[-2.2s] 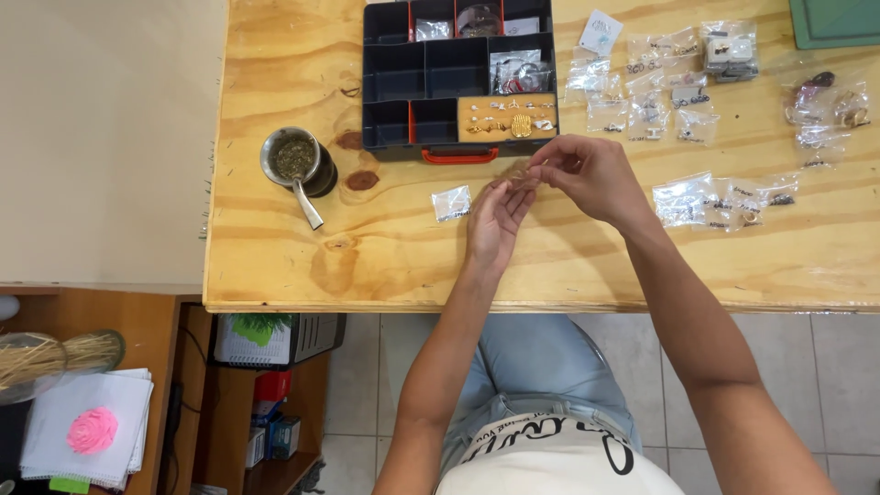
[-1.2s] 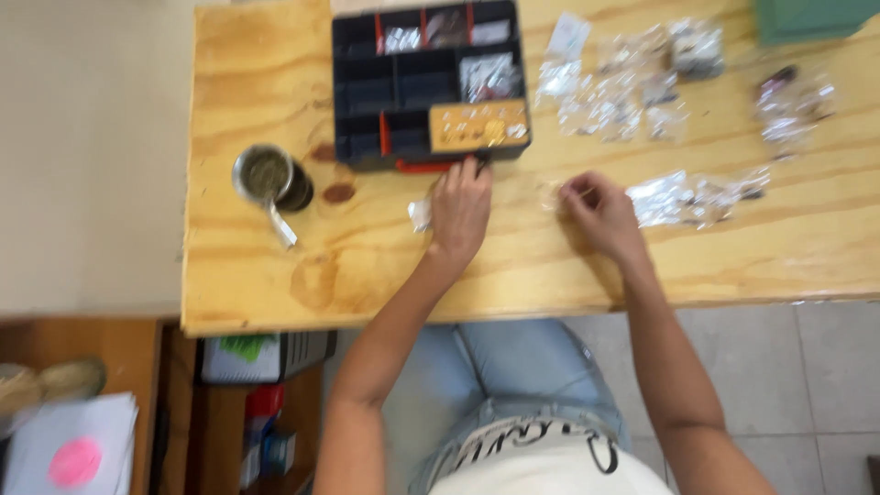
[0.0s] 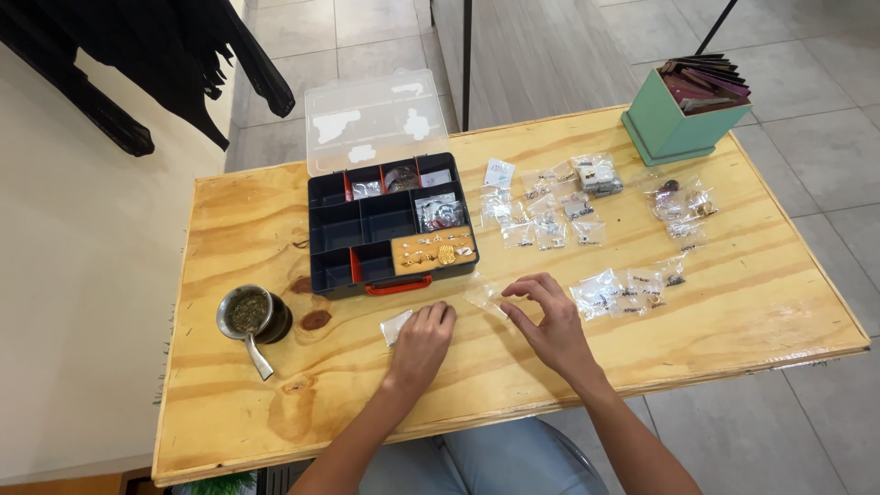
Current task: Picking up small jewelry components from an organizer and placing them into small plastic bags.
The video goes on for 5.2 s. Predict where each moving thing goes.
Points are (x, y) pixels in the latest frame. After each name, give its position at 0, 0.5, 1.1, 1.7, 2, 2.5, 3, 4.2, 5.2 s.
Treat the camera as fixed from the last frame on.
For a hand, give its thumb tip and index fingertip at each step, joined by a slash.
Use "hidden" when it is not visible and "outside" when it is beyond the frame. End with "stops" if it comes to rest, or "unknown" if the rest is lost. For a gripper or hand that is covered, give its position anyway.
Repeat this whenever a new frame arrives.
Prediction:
tiny metal jewelry piece: hidden hidden (506, 299) (467, 226) (461, 226) (486, 207) (460, 216) (443, 219) hidden
left hand: (447, 320)/(448, 316) (460, 413)/(455, 393) (445, 423)/(454, 421) (459, 222)/(459, 216) (451, 225)/(453, 220) (447, 210)/(446, 197) (449, 219)/(446, 212) (441, 217)/(437, 213) (487, 329)/(470, 331)
right hand: (503, 306)/(506, 296) (506, 317)/(506, 310) (505, 305)/(507, 296) (458, 241)/(456, 220) (461, 230)/(465, 218) (487, 196)/(489, 214) (468, 209)/(479, 212) (451, 221)/(456, 212) (515, 315)/(522, 304)

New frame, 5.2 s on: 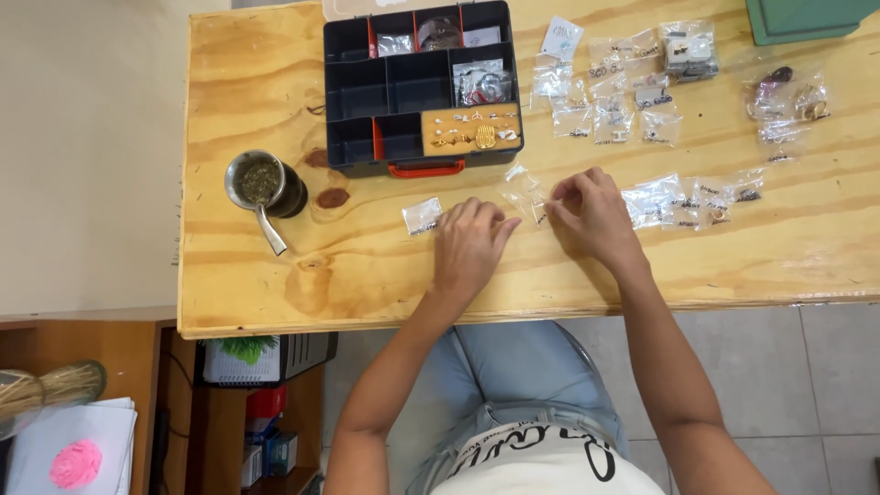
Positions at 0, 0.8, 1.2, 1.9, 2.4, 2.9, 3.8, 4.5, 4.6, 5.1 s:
small clear plastic bag: (528, 199) (527, 219) (527, 247) (497, 246) (470, 226) (472, 211) (492, 214) (522, 239) (516, 238) (531, 244)
left hand: (518, 222)/(498, 222) (495, 245)/(480, 241) (506, 277)/(496, 279) (488, 243)/(484, 240) (447, 223)/(445, 212) (454, 216)/(439, 213) (469, 213)/(473, 216) (512, 248)/(507, 241) (503, 241)/(499, 223) (524, 244)/(527, 236)
right hand: (550, 211)/(559, 200) (540, 225)/(553, 223) (526, 225)/(525, 218) (498, 244)/(523, 220) (493, 225)/(500, 205) (485, 203)/(499, 195) (487, 212)/(496, 206) (538, 201)/(501, 225) (529, 212)/(513, 222) (525, 248)/(549, 210)

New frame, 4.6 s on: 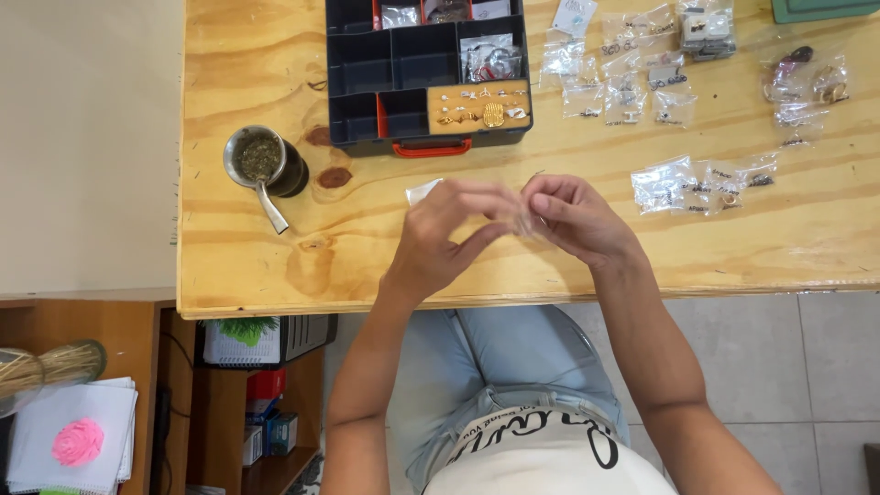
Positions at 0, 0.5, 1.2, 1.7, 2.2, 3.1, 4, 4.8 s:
left hand: (514, 222)/(510, 203) (534, 226)/(538, 218) (449, 207)/(435, 177) (439, 219)/(438, 198) (473, 221)/(473, 214) (514, 224)/(516, 217) stops
right hand: (539, 193)/(522, 204) (534, 230)/(560, 191) (667, 180)/(667, 164) (616, 188)/(619, 172) (521, 232)/(519, 200) (522, 224)/(533, 220) (523, 213)/(528, 212) (519, 211)/(529, 215)

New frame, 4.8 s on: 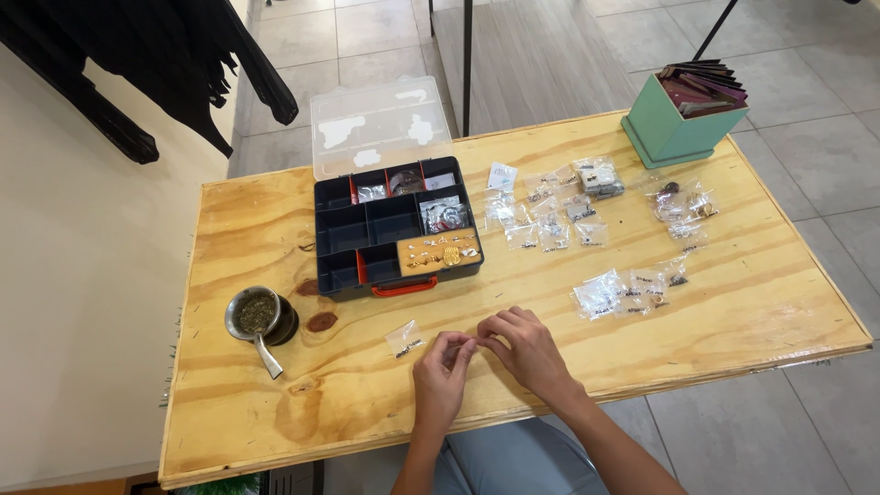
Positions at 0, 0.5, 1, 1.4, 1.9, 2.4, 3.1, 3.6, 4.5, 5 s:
small clear plastic bag: (477, 342) (473, 330) (474, 339) (474, 347) (478, 354) (469, 348) (488, 360) (485, 358) (489, 351) (481, 324)
left hand: (473, 342)/(473, 345) (474, 332)/(472, 337) (473, 337)/(471, 342) (474, 343)/(473, 349) (474, 344)/(481, 341) (463, 333)/(466, 337) (480, 349)/(488, 340) (476, 353)/(478, 359) (483, 343)/(473, 341) (481, 327)/(469, 324)
right hand: (477, 336)/(485, 338) (477, 329)/(481, 329) (477, 335)/(482, 335) (483, 339)/(485, 344) (479, 357)/(487, 355) (479, 347)/(478, 346) (489, 346)/(493, 349) (501, 333)/(505, 329) (478, 319)/(478, 319) (486, 303)/(469, 295)

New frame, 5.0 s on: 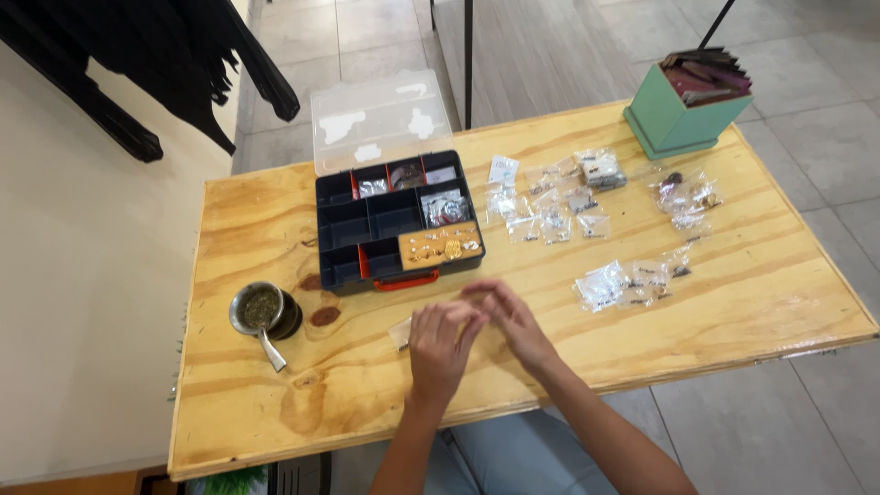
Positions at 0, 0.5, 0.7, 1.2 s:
left hand: (485, 316)/(473, 314) (480, 290)/(470, 285) (480, 290)/(470, 288) (489, 307)/(475, 299)
right hand: (490, 293)/(473, 285) (489, 301)/(491, 292) stops

